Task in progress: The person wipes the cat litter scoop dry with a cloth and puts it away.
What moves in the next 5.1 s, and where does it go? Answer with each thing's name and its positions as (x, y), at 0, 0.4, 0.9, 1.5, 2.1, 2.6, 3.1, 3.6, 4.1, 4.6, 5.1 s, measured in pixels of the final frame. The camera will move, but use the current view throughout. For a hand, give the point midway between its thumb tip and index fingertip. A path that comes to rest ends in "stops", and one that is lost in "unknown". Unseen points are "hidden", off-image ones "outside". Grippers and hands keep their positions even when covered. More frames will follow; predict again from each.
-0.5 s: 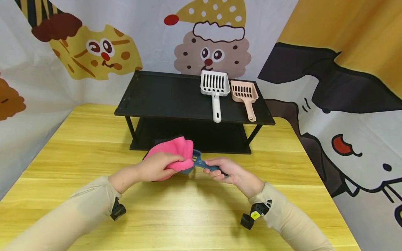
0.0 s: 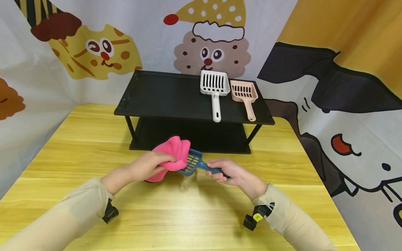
blue litter scoop: (196, 162) (193, 164) (191, 166) (188, 167) (187, 165) (196, 147) (190, 149) (188, 158) (187, 167) stops
pink cloth with black trim: (170, 155) (156, 153) (161, 146) (154, 147) (153, 158) (166, 158) (164, 157) (163, 151) (171, 148) (165, 158) (172, 157)
left hand: (173, 167) (163, 143) (190, 155) (181, 155) (170, 144) (167, 139) (164, 138) (172, 132) (181, 141) (182, 144) (187, 146)
right hand: (207, 167) (208, 170) (200, 169) (199, 169) (202, 169) (206, 157) (199, 164) (206, 164) (206, 167) (210, 164) (208, 164)

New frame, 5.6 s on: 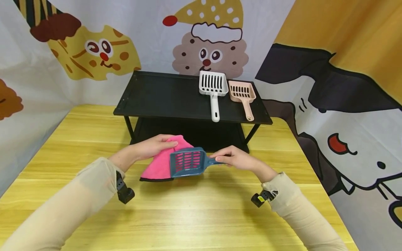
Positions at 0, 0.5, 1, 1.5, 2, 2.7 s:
blue litter scoop: (193, 162) (200, 156) (194, 120) (184, 103) (184, 102) (184, 97)
pink cloth with black trim: (165, 160) (159, 160) (144, 151) (140, 152) (141, 151) (137, 153)
left hand: (181, 144) (170, 143) (145, 135) (142, 135) (142, 134) (139, 137)
right hand: (212, 160) (219, 155) (216, 133) (194, 115) (197, 124) (191, 120)

